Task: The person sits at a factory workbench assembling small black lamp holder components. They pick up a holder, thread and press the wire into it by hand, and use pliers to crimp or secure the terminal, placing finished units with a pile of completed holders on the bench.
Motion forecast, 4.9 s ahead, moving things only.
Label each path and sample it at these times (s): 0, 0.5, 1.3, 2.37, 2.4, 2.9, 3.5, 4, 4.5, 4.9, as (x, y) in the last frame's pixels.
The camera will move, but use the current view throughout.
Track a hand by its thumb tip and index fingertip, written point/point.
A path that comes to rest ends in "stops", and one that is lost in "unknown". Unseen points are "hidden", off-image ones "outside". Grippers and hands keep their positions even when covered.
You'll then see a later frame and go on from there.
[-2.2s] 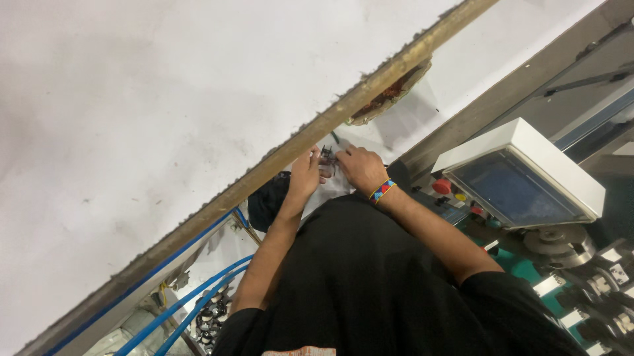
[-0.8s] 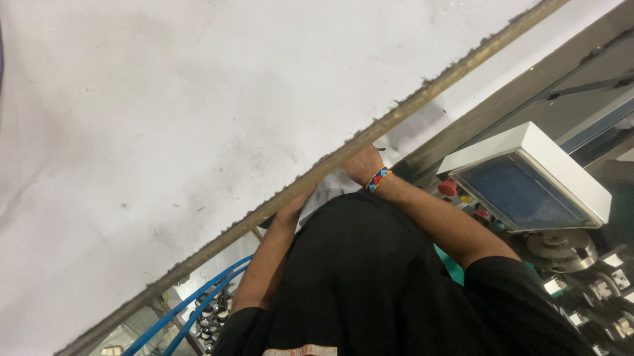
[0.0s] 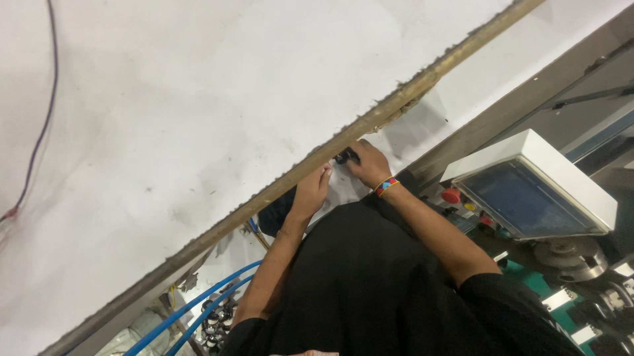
slim dark metal hand tool: (350, 154) (368, 158) (347, 166) (344, 170) (346, 169) (352, 165) (346, 175) (349, 168) (360, 165) (347, 163)
black lamp holder with wire: (339, 158) (342, 159) (326, 162) (320, 160) (321, 160) (318, 161) (317, 164) (324, 162) stops
left hand: (329, 171)/(329, 168) (350, 165)/(342, 149) (324, 167)/(324, 161) (322, 168)/(322, 150) (322, 168)/(322, 150) (307, 162)/(317, 147) (316, 173)/(317, 150) (326, 168)/(319, 152) (329, 169)/(325, 148) (324, 166)/(320, 141)
right hand: (347, 161)/(346, 146) (358, 152)/(359, 146) (341, 163)/(338, 152) (342, 167)/(340, 158) (342, 167)/(340, 159) (346, 169)/(344, 160) (341, 179)/(338, 172) (335, 171)/(334, 154) (344, 173)/(346, 171) (341, 166)/(345, 158)

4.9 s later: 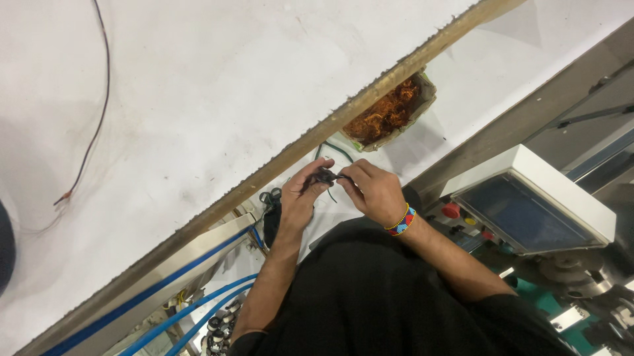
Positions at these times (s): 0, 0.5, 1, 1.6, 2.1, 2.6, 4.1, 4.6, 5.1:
slim dark metal hand tool: (347, 179) (354, 185) (355, 179) (379, 115) (381, 182) (376, 216) (368, 202) (358, 211) (359, 197)
black lamp holder with wire: hidden hidden hidden hidden hidden hidden (335, 206) (324, 190) (344, 205)
left hand: (326, 183)/(323, 159) (330, 188)/(330, 165) (337, 184)/(332, 165) (259, 156)/(249, 146) (263, 149)/(250, 137) (266, 136)/(252, 123) (347, 215)/(334, 185) (317, 194)/(315, 175) (354, 213)/(351, 194)
right hand: (340, 182)/(344, 174) (342, 189)/(346, 183) (342, 183)/(347, 176) (362, 119)/(378, 93) (369, 186)/(375, 172) (366, 220)/(371, 206) (353, 203)/(354, 199) (344, 211)/(344, 206) (353, 197)/(353, 195)

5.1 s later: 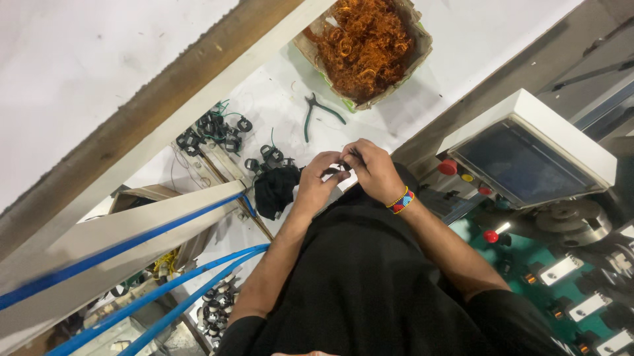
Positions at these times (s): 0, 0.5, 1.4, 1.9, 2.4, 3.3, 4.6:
green-handled pliers: (316, 108) (316, 108) (316, 108) (316, 108) (316, 108) (316, 108) (351, 143)
slim dark metal hand tool: (353, 156) (352, 153) (356, 165) (346, 165) (345, 165) (353, 141) (344, 132)
black lamp holder with wire: (337, 166) (325, 167) (312, 160) (319, 159) (321, 161) (313, 153) (302, 157)
left hand: (347, 175)/(344, 155) (338, 171)/(333, 159) (316, 166)/(311, 149) (311, 164)/(312, 150) (320, 169)/(320, 152) (322, 161)/(311, 142) (307, 163)/(299, 147)
right hand: (347, 157)/(346, 155) (341, 155)/(342, 146) (349, 173)/(345, 160) (347, 174)/(342, 161) (346, 172)/(344, 160) (351, 149)/(350, 133) (354, 168)/(354, 161)

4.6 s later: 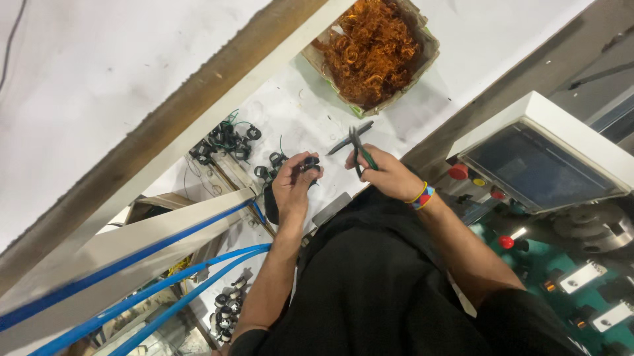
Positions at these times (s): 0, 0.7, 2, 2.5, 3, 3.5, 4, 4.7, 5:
green-handled pliers: (359, 149) (348, 182) (341, 174) (350, 178) (354, 148) (334, 173) (337, 180) (346, 181) (342, 181)
black lamp holder with wire: (310, 164) (325, 176) (322, 173) (321, 172) (307, 163) (312, 166) (313, 170) (313, 171) (320, 174)
left hand: (315, 170)/(307, 154) (331, 187)/(327, 165) (319, 180)/(326, 163) (323, 175)/(323, 161) (306, 166)/(303, 149) (305, 173)/(305, 155) (309, 177)/(309, 160) (308, 176)/(310, 160) (315, 180)/(315, 163)
right hand: (362, 174)/(362, 167) (361, 192)/(349, 175) (359, 180)/(342, 159) (347, 185)/(352, 178) (360, 158)/(356, 142) (340, 182)/(333, 160) (341, 195)/(334, 173) (347, 190)/(353, 184) (346, 195)/(343, 180)

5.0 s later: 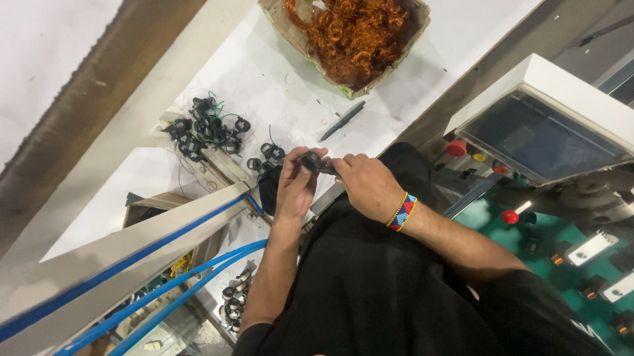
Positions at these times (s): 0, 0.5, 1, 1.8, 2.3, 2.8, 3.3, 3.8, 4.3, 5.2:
green-handled pliers: (331, 167) (331, 174) (339, 176) (355, 152) (328, 168) (342, 173) (353, 169) (338, 118) (347, 166) (331, 157)
black lamp holder with wire: (311, 161) (310, 165) (312, 160) (303, 156) (308, 157) (313, 161) (310, 158) (240, 146) hidden hidden
left hand: (306, 168)/(305, 150) (306, 171)/(305, 155) (308, 169)/(307, 146) (296, 164)/(299, 143) (302, 163)/(306, 144) (308, 168)/(310, 148) (300, 157)/(305, 140) (247, 154)/(231, 137) (258, 141)/(245, 128) (306, 157)/(296, 140)
right hand: (338, 181)/(334, 165) (332, 182)/(342, 176) (338, 184)/(323, 162) (337, 152)/(340, 144) (321, 173)/(314, 159) (326, 175)/(330, 166) (336, 169)/(340, 164) (331, 131)/(333, 103) (342, 178)/(338, 161) (343, 168)/(330, 148)

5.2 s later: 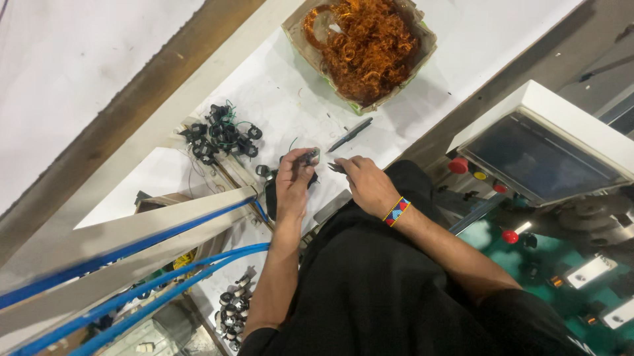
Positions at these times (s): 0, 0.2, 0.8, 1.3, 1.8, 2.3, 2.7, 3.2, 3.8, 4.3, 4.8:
green-handled pliers: (338, 168) (339, 168) (343, 173) (346, 168) (353, 150) (341, 166) (343, 167) (360, 130) (338, 164) (336, 170) (345, 148)
black lamp holder with green wire: (310, 158) (316, 164) (320, 171) (322, 161) (306, 159) (318, 167) (320, 166) (307, 158) (316, 166) (314, 170) (312, 163)
left hand: (314, 167)/(306, 150) (324, 173)/(315, 156) (328, 177)/(319, 163) (330, 165)/(321, 154) (317, 164)/(307, 148) (328, 172)/(320, 153) (328, 173)/(322, 155) (315, 168)/(306, 151) (325, 171)/(321, 152) (323, 174)/(319, 155) (321, 170)/(306, 152)
right hand: (349, 180)/(337, 160) (350, 180)/(339, 157) (343, 182)/(341, 170) (341, 172)/(347, 165) (358, 161)/(356, 150) (343, 176)/(338, 162) (341, 174)/(343, 167) (359, 143)/(356, 134) (342, 174)/(336, 161) (335, 177)/(340, 172) (341, 158)/(340, 149)

